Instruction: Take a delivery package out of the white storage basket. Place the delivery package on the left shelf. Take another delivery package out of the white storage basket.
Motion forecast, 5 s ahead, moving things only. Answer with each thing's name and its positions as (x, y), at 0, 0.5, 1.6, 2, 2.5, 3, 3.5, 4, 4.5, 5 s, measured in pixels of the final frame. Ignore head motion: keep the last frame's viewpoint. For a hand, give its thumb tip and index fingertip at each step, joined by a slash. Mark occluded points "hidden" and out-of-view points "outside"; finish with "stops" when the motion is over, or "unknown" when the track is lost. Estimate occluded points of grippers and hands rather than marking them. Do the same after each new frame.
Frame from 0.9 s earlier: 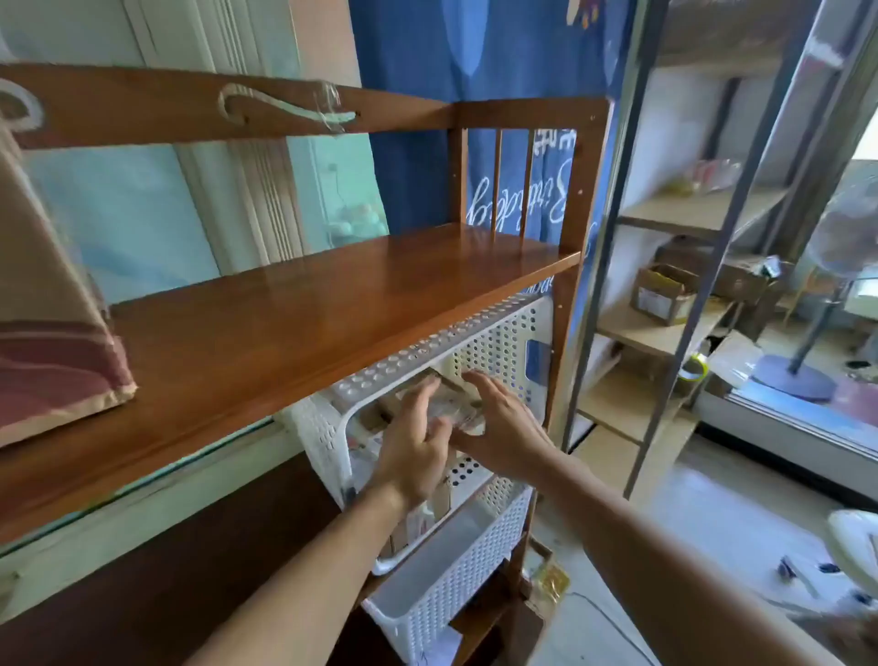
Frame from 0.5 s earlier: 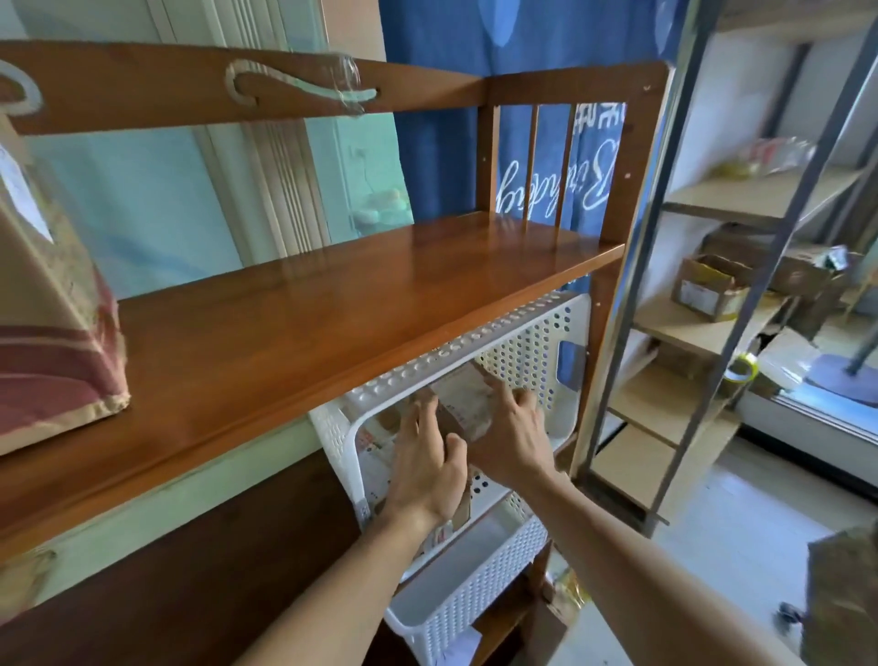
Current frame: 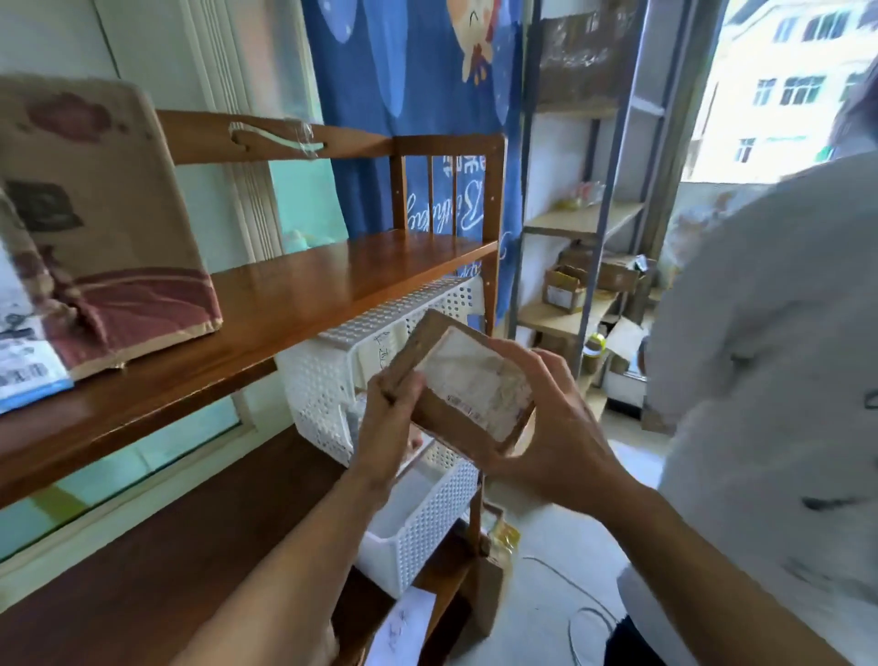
worn taped brown cardboard package: (461, 387) outside hidden hidden hidden hidden hidden hidden hidden hidden
left hand: (424, 370)/(415, 369) outside unknown
right hand: (468, 460)/(494, 344) outside/(3, 488) unknown

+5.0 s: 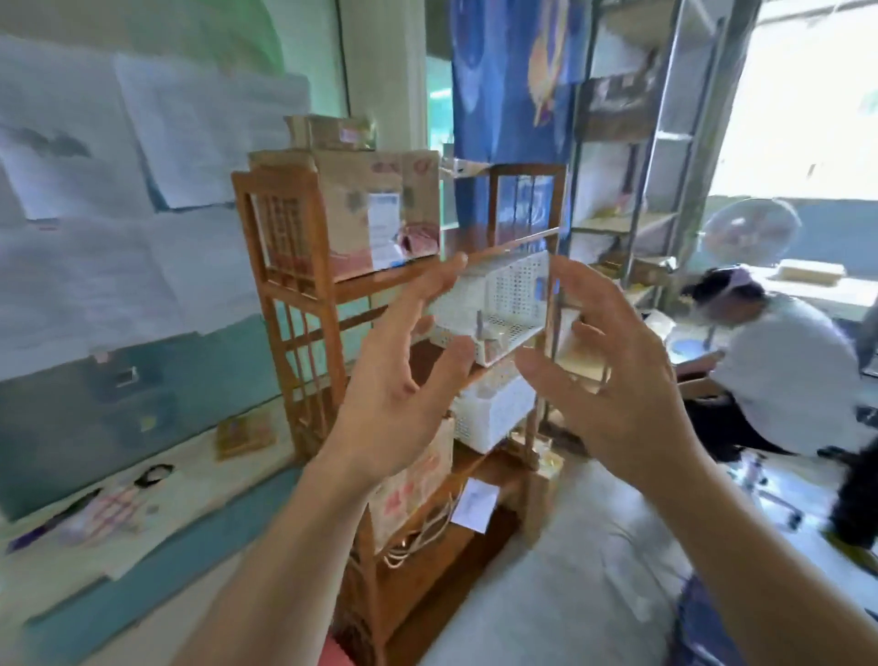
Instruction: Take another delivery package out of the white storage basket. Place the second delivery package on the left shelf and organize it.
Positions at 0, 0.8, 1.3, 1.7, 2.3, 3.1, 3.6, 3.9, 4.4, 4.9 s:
cardboard package with red-printed tape: (497, 338) (497, 338) (492, 310) (547, 311) (439, 312) outside hidden hidden hidden outside
left hand: (466, 331)/(461, 262) (511, 289)/(507, 269) (492, 298)/(486, 277) (512, 310)/(500, 289) (394, 318)/(366, 294) unknown
right hand: (522, 351)/(548, 261) (508, 311)/(513, 291) (496, 324)/(504, 304) (554, 335)/(566, 303) (500, 351)/(489, 277) outside unknown

